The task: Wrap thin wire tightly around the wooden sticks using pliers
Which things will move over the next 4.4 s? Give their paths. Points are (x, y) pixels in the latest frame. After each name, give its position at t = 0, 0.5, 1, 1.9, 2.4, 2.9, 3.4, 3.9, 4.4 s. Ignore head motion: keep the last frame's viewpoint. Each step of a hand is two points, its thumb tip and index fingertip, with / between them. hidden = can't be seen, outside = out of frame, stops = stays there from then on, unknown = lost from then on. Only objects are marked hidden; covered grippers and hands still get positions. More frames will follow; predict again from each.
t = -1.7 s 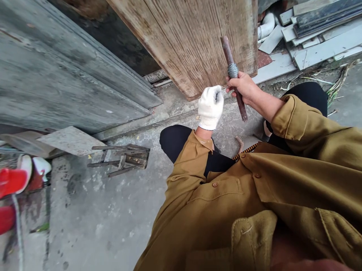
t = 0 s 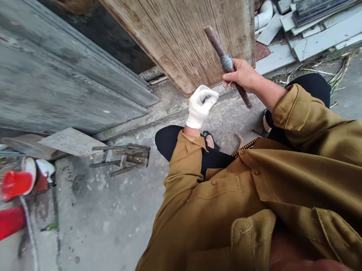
wooden stick with wire coil: (228, 67) (232, 63) (235, 68) (228, 70) (235, 62) (227, 79) (227, 79) (231, 71) (226, 81)
thin metal wire: (221, 85) (219, 81) (219, 79) (220, 85) (220, 82) (212, 85) stops
left hand: (218, 97)/(218, 100) (209, 84)/(209, 95) (200, 82)/(209, 95) (222, 94)/(221, 89) (214, 89)/(213, 87) (207, 83)/(207, 83) (204, 83)/(204, 85) (198, 78)/(202, 83) (206, 78)/(207, 83)
right hand: (217, 79)/(225, 73) (222, 73)/(224, 66) (221, 70)/(227, 66) (219, 80)/(224, 73) (222, 71)/(228, 64) (217, 91)/(219, 84) (214, 90)/(220, 85) (222, 81)/(224, 78) (212, 89)/(221, 85)

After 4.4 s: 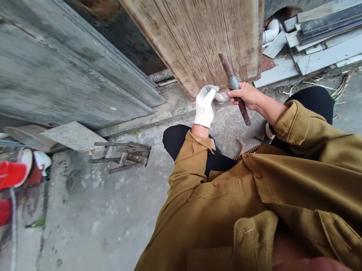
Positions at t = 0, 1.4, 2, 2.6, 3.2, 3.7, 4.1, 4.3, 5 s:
wooden stick with wire coil: (235, 88) (244, 90) (242, 92) (241, 94) (241, 95) (237, 98) (237, 96) (239, 95) (237, 100)
thin metal wire: (223, 90) (230, 96) (230, 100) (232, 102) (231, 100) (231, 107) (232, 108) (231, 102) (232, 106)
left hand: (216, 84)/(217, 89) (220, 89)/(222, 98) (228, 98)/(230, 103) (230, 104)/(230, 105) (229, 104)/(227, 102) (231, 106)/(231, 113) (236, 112)/(234, 116) (234, 106)/(231, 107) (232, 107)/(228, 108)
right hand: (221, 95)/(230, 91) (230, 97)/(238, 94) (231, 104)/(236, 99) (230, 104)/(237, 101) (227, 104)/(236, 100) (232, 110)/(238, 106) (229, 112)/(235, 108) (227, 105)/(235, 102) (228, 112)/(234, 106)

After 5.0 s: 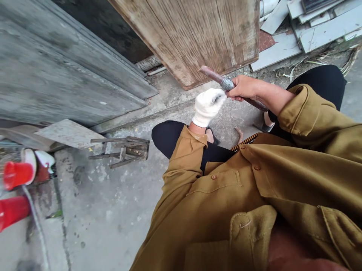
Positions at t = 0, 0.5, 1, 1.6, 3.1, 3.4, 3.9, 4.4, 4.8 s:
wooden stick with wire coil: (231, 87) (229, 85) (234, 80) hidden (233, 79) (233, 82) (233, 85) (234, 83) (234, 81)
thin metal wire: (226, 93) (222, 93) (223, 87) (221, 94) (220, 88) (222, 88) (223, 90) (223, 88) (222, 86)
left hand: (226, 94)/(222, 96) (214, 79)/(220, 93) (216, 86)/(224, 96) (216, 80)/(221, 92) (203, 78)/(213, 82) (216, 84)/(219, 85) (224, 86)/(222, 93) (218, 83)/(218, 88) (221, 84)/(219, 88)
right hand: (222, 100)/(228, 93) (221, 99)/(227, 91) (221, 89)/(229, 84) unknown

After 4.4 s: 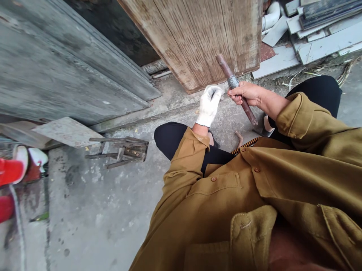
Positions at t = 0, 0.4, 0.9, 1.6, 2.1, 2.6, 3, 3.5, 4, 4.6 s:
thin metal wire: (226, 93) (226, 91) (229, 91) (224, 97) (229, 97) (229, 97) (229, 101) (231, 93) (230, 94) (229, 96)
left hand: (221, 88)/(222, 93) (224, 89)/(222, 93) (226, 98)/(227, 97) (221, 90)/(222, 93) (232, 106)/(232, 107) (222, 100)/(225, 100) (226, 105)/(228, 106) (229, 96)/(230, 88) (228, 96)/(231, 90) (225, 93)/(225, 96)
right hand: (224, 96)/(232, 92) (222, 94)/(229, 91) (231, 90)/(234, 87) (226, 102)/(232, 98) (226, 97)/(231, 93) (235, 103)/(237, 96) (228, 105)/(235, 98) (229, 99)/(237, 94) stops

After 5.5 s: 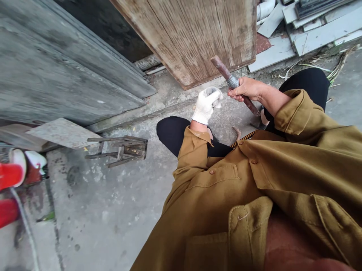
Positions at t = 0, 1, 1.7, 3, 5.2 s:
wooden stick with wire coil: (235, 85) (235, 81) (235, 85) (232, 88) (242, 82)
right hand: (222, 98)/(233, 93) (222, 93)/(230, 87) (221, 95)/(231, 90) (220, 98)/(228, 94) (231, 87)/(236, 84)

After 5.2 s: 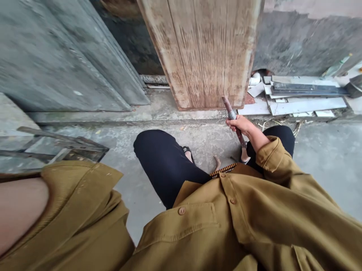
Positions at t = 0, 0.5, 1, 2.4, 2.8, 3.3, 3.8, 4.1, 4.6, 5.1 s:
wooden stick with wire coil: (234, 121) (233, 117) (230, 107) (228, 108) (228, 109) (227, 113) stops
right hand: (224, 123)/(229, 121) (223, 121)/(225, 119) (219, 106)/(224, 109) (221, 112)/(223, 112) (220, 114)/(222, 114) (217, 120)/(223, 119) (217, 116)/(224, 116) (218, 116)/(224, 116) (216, 117)/(224, 118) (216, 115)/(221, 115)

